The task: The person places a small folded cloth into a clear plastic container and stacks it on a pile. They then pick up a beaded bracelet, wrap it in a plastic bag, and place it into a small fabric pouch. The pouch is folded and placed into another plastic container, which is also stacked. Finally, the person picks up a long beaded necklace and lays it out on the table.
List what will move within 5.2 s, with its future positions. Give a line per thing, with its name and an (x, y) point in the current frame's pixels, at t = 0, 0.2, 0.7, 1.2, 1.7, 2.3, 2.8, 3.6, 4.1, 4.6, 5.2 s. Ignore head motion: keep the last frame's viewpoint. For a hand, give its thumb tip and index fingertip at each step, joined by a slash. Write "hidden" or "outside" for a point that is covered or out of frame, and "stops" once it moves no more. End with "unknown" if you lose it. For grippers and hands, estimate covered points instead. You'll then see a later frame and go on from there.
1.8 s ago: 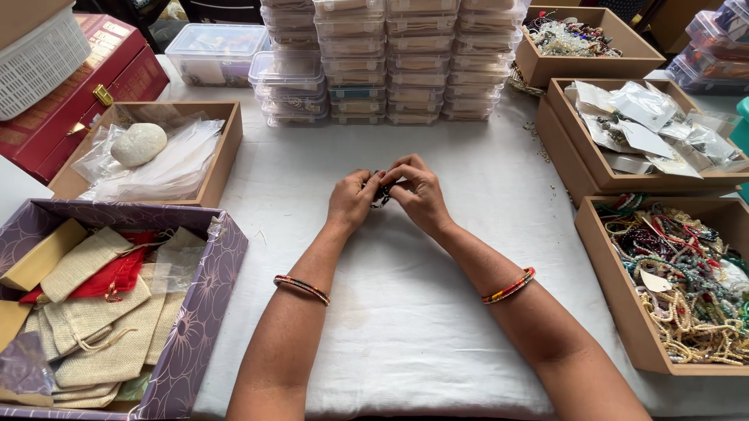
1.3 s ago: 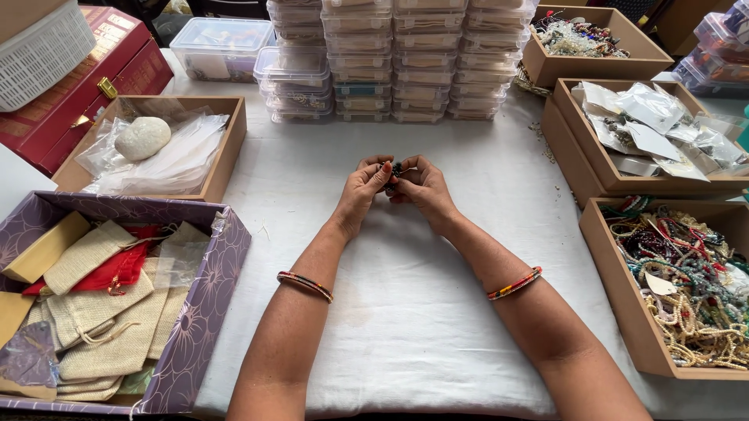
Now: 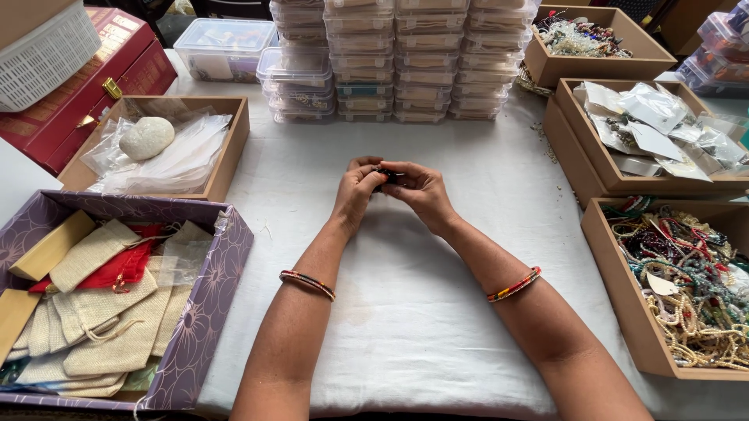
dark beaded bracelet: (387, 177) (394, 177) (389, 190) (393, 192) (389, 195) (388, 194) (390, 195) (391, 193) (417, 171) stops
small clear zip bag: hidden hidden hidden hidden hidden hidden hidden (196, 113) (369, 142) (376, 179) (382, 171)
left hand: (381, 175)/(393, 176) (386, 177)/(386, 172) (385, 182)/(386, 177) (386, 176)/(370, 179) (214, 156)/(204, 147) (178, 155)/(169, 139) (205, 166)/(210, 161) (210, 133)/(194, 112) (364, 171)/(357, 121) (389, 202)/(383, 192) (387, 192)/(387, 195)
right hand: (386, 188)/(381, 166) (392, 184)/(388, 169) (394, 190)/(385, 168) (395, 186)/(386, 180) (393, 189)/(385, 182) (392, 189)/(384, 181) (393, 191)/(385, 182) (395, 190)/(387, 181) (416, 170)/(412, 160) (418, 170)/(416, 160) (424, 172)/(420, 160)

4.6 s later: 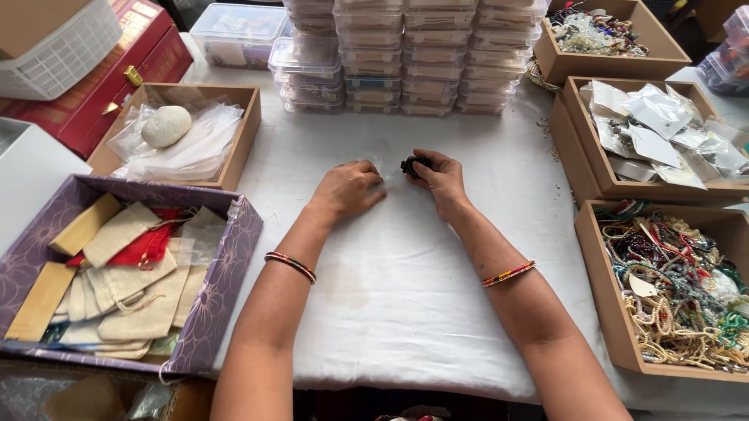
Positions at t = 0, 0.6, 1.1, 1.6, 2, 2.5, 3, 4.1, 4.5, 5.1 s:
dark beaded bracelet: (414, 166) (419, 167) (413, 169) (403, 188) (405, 175) (401, 180) (395, 170) (371, 180) (393, 192) (382, 184)
small clear zip bag: (372, 171) (379, 163) (373, 164) (385, 173) (381, 171) (388, 179) (391, 170) (383, 160) (405, 170) (402, 181)
left hand: (385, 195)/(379, 184) (383, 184)/(383, 187) (385, 180)/(382, 174) (380, 172)/(383, 171) (373, 174)/(380, 173) (393, 193)/(399, 167) (381, 172)/(393, 157) (368, 157)/(369, 156) (393, 171)/(391, 164) (375, 170)/(383, 168)
right hand: (416, 163)/(415, 152) (421, 166)/(419, 152) (416, 169)/(412, 153) (401, 189)/(393, 174) (402, 180)/(397, 165) (400, 182)/(403, 174) (393, 193)/(393, 177) (422, 179)/(421, 180) (430, 166)/(442, 138) (433, 171)/(431, 162)

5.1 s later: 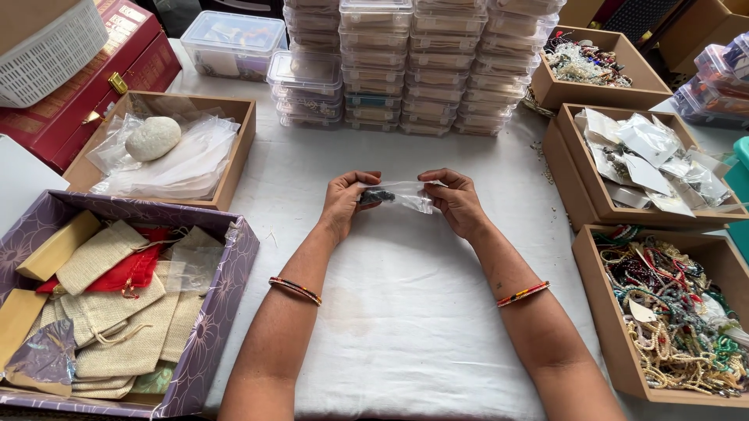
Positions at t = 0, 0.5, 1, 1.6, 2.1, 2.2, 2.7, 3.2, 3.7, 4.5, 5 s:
dark beaded bracelet: (376, 196) (400, 210) (404, 213) (393, 196) hidden hidden hidden hidden hidden (376, 218) (402, 188)
small clear zip bag: (396, 194) (399, 182) (395, 204) (385, 203) (398, 200) (399, 194) (395, 211) (394, 213) (371, 208) (374, 214) (404, 189)
beige drawstring pouch: (119, 308) (119, 308) (119, 308) (119, 308) (119, 308) (119, 308) (119, 308) (119, 308) (119, 308) (60, 320) (335, 166)
left hand: (369, 182)/(378, 181) (396, 200)/(390, 182) (386, 195)/(388, 190) (360, 184)/(377, 190) (382, 208)/(398, 191) (381, 207)/(399, 190) (394, 207)/(392, 175) (390, 208)/(389, 182) (368, 193)/(364, 180) (89, 276)/(69, 277) (310, 152)/(336, 150)
right hand: (426, 184)/(424, 176) (421, 180)/(421, 161) (407, 197)/(402, 189) (402, 210)/(394, 204) (389, 206)/(407, 206) (392, 204)/(410, 204) (401, 211)/(401, 187) (394, 201)/(397, 183) (380, 219)/(366, 201) (381, 228)/(374, 214) (402, 192)/(403, 186)

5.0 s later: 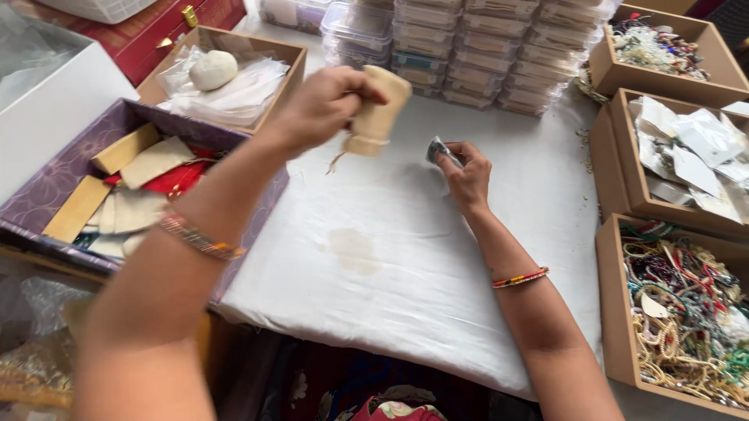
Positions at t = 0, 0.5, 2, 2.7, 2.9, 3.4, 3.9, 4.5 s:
dark beaded bracelet: (439, 152) (456, 135) hidden hidden hidden hidden hidden hidden
small clear zip bag: (440, 153) (457, 143) (426, 150) (424, 140) (423, 144) (421, 153) (418, 161) hidden
beige drawstring pouch: (377, 109) (399, 136) (416, 133) (414, 130) (413, 129) (410, 131) (412, 135) (402, 133)
left hand: (357, 97)/(381, 99) (402, 163)/(402, 153) (415, 152)/(420, 141) (412, 158)/(421, 139) (408, 156)/(420, 139) (409, 152)/(417, 141) (403, 159)/(400, 134) (402, 160)/(399, 131)
right hand: (438, 155)/(440, 150) (463, 134)/(465, 137) (422, 160)/(423, 148) (423, 158)/(420, 151) (419, 157)/(417, 145) (421, 153)/(421, 146) (419, 156)/(420, 141) (417, 146)/(417, 135)

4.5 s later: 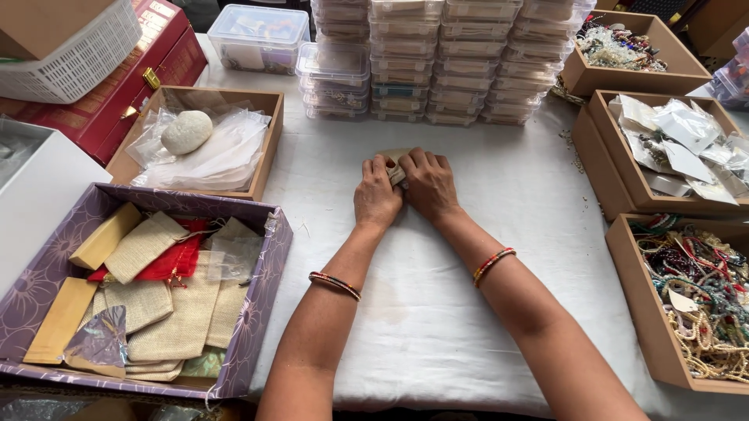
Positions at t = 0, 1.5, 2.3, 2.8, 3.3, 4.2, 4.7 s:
left hand: (394, 189)/(386, 162) (398, 187)/(390, 170) (389, 189)/(383, 170) (390, 189)/(380, 167) (372, 168)/(375, 165) (393, 187)/(398, 145) (380, 179)/(392, 138)
right hand: (408, 174)/(407, 164) (408, 184)/(411, 171) (417, 189)/(415, 170) (427, 183)/(426, 174) (429, 168)/(426, 166) (404, 176)/(404, 172) (395, 190)/(395, 177)

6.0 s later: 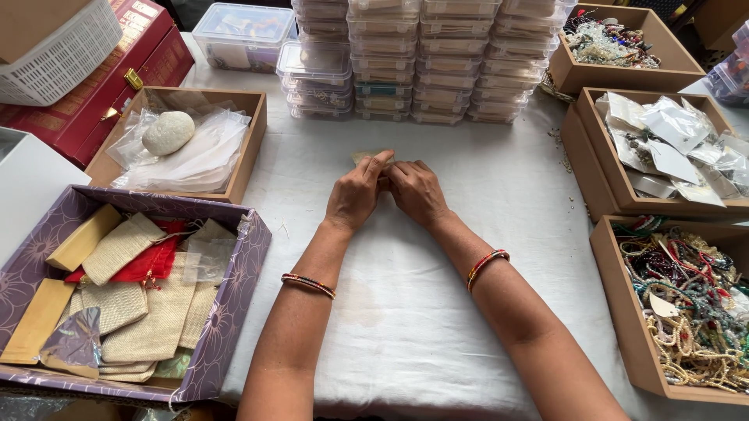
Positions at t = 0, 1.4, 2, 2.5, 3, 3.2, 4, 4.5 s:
beige drawstring pouch: (373, 164) (376, 163) (389, 185) (394, 184) (393, 187) (398, 181) (393, 178) (389, 177)
left hand: (382, 178)/(387, 151) (378, 187)/(392, 151) (389, 194)/(389, 178) (391, 179)/(389, 162) (387, 184)/(377, 177) (390, 185)/(383, 179) (378, 160)/(381, 166) (388, 177)/(383, 169)
right hand: (385, 178)/(387, 170) (391, 180)/(391, 174) (395, 183)/(397, 175) (403, 178)/(404, 163) (399, 185)/(401, 177) (399, 182)/(404, 165) (398, 182)/(400, 165) (400, 180)/(397, 163)

